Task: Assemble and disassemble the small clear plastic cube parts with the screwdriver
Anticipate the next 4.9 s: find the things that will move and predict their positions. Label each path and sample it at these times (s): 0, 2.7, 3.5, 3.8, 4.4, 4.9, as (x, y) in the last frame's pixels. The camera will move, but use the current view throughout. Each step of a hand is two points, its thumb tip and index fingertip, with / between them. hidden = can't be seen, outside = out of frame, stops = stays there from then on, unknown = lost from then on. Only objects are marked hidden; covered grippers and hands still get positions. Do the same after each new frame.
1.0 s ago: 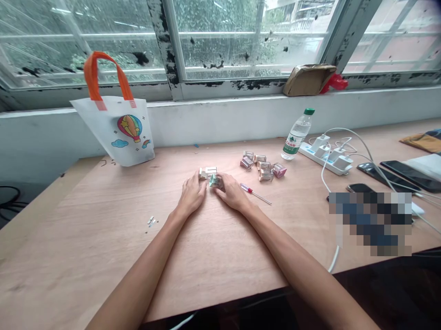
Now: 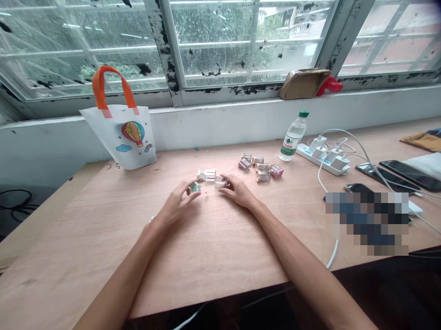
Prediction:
green sharpener base: (195, 188) (142, 224) (153, 209) (192, 190) (202, 197) (197, 194)
left hand: (199, 192)/(199, 182) (137, 233)/(142, 219) (146, 216)/(151, 201) (188, 191)/(190, 184) (198, 195)/(197, 184) (207, 215)/(205, 207)

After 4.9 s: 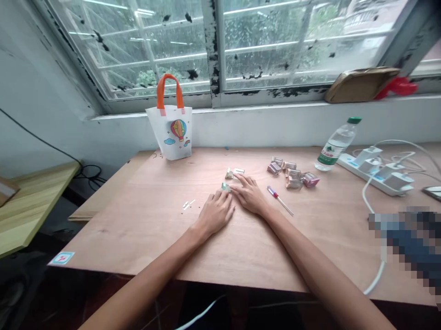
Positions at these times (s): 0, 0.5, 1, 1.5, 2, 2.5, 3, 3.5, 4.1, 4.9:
clear plastic cover: (246, 184) (246, 184) (234, 179) stops
pink sharpener base: (271, 169) (271, 169) (271, 169) (270, 171) (233, 183) (227, 192) (197, 194) (189, 199) (187, 198) (187, 181)
clear plastic cover: (276, 167) (276, 167) (276, 167) (259, 175) (238, 186) (234, 193) (208, 196) (206, 198) (210, 192) (209, 188)
left hand: (234, 206)/(233, 199) (197, 199)/(198, 197) (228, 184)/(223, 182) (234, 175)/(222, 165) (230, 183)/(231, 176) (228, 187)/(232, 194) (198, 191)/(205, 194) (191, 205)/(195, 197) (186, 201)/(189, 194) (183, 184)/(183, 177)
right hand: (237, 191)/(229, 186) (259, 175)/(253, 168) (236, 179)/(236, 170) (270, 170)/(275, 166) (235, 192)/(232, 178) (229, 201)/(225, 183) (205, 206)/(205, 188) (204, 203)/(198, 191) (211, 197)/(211, 183) (213, 192)/(212, 175)

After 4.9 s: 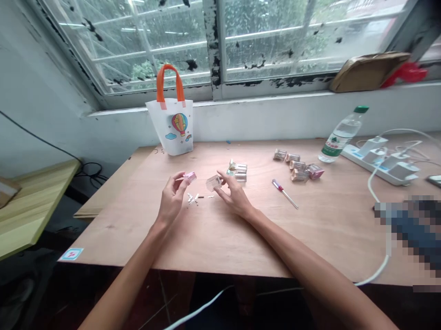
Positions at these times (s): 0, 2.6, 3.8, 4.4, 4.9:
pink sharpener base: (190, 177) (253, 176) stops
clear plastic cover: (214, 182) (269, 169) (263, 174) stops
pink sharpener base: (319, 172) (319, 172) hidden (226, 180) (201, 189)
clear plastic cover: (312, 170) hidden hidden (233, 178) (227, 187)
left hand: (187, 180)/(186, 173) (236, 205)/(232, 192) (244, 190)/(249, 186) (234, 185)/(230, 172) (206, 197)/(206, 184)
right hand: (217, 187)/(216, 170) (264, 178)/(263, 164) unknown

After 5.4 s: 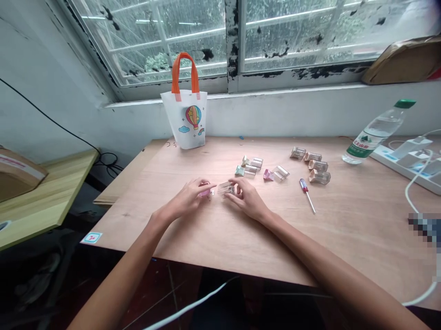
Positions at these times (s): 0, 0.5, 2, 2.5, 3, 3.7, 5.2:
pink sharpener base: (205, 192) (202, 182) (205, 183) (240, 187) (264, 178) hidden (272, 177)
clear plastic cover: (226, 188) (225, 179) (233, 184) (274, 187) (283, 178) stops
beige sharpener base: (313, 177) (313, 177) (313, 177) (313, 177) (287, 174) (247, 170) (201, 183)
clear plastic cover: (323, 178) (323, 178) (323, 178) (323, 178) (297, 175) (257, 171) (235, 179)
left hand: (208, 195)/(221, 185) (204, 188)/(211, 176) (204, 189)/(204, 177) (235, 185)/(239, 182) (271, 182)/(266, 164) (256, 173)/(257, 169) (206, 192)/(207, 182)
right hand: (227, 194)/(227, 181) (226, 185)/(226, 173) (241, 177)/(239, 189) (276, 184)/(271, 192) (309, 168)/(305, 165) (259, 178)/(259, 164) (236, 184)/(240, 170)

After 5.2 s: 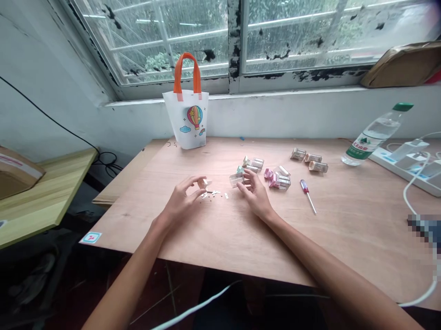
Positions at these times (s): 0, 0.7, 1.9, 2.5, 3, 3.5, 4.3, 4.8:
beige sharpener base: (203, 183) (210, 192) (249, 178) (255, 177) hidden hidden hidden hidden
clear plastic cover: (236, 180) (228, 183) (258, 183) (267, 179) stops
beige sharpener base: (312, 166) (312, 166) (312, 166) (312, 160) (274, 168) (210, 180) (223, 183) (271, 186)
clear plastic cover: (322, 168) (322, 168) (322, 168) (318, 161) (282, 170) (237, 188) (246, 188) (284, 190)
left hand: (207, 192)/(208, 182) (208, 196)/(211, 187) (252, 172)/(252, 179) (260, 183)/(258, 175) (264, 173)/(262, 170) (214, 183)/(218, 174) (221, 182)/(223, 178) (271, 181)/(266, 185)
right hand: (237, 184)/(241, 171) (231, 191)/(225, 176) (258, 191)/(260, 178) (305, 164)/(309, 157) (270, 174)/(276, 162) (232, 196)/(230, 183) (242, 197)/(241, 184) (282, 198)/(282, 182)

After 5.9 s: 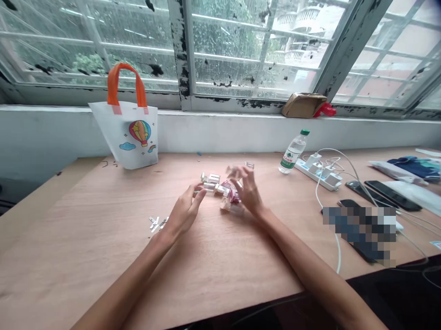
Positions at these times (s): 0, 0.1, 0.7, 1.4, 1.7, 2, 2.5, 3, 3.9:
clear plastic cover: (236, 209) (236, 209) (176, 259) hidden hidden hidden hidden hidden hidden
beige sharpener base: (231, 172) (205, 187) (224, 186) (218, 184) (198, 208) (166, 202) (162, 208) (167, 211) (162, 198)
clear plastic cover: (237, 173) (212, 190) (231, 185) (225, 187) (207, 208) (209, 203) (210, 205) stops
left hand: (205, 190)/(206, 185) (203, 187)/(208, 191) (191, 278)/(183, 245) (218, 199)/(215, 185) (200, 209)/(205, 205) (171, 211)/(172, 197) (168, 216)/(173, 204) (168, 211)/(176, 201) (159, 200)/(164, 190)
right hand: (236, 181)/(234, 167) (217, 199)/(208, 186) (225, 192)/(230, 178) (224, 195)/(224, 180) (208, 217)/(201, 203) (211, 213)/(207, 199) (211, 214)/(207, 200) (210, 216)/(206, 202) (208, 220)/(205, 204)

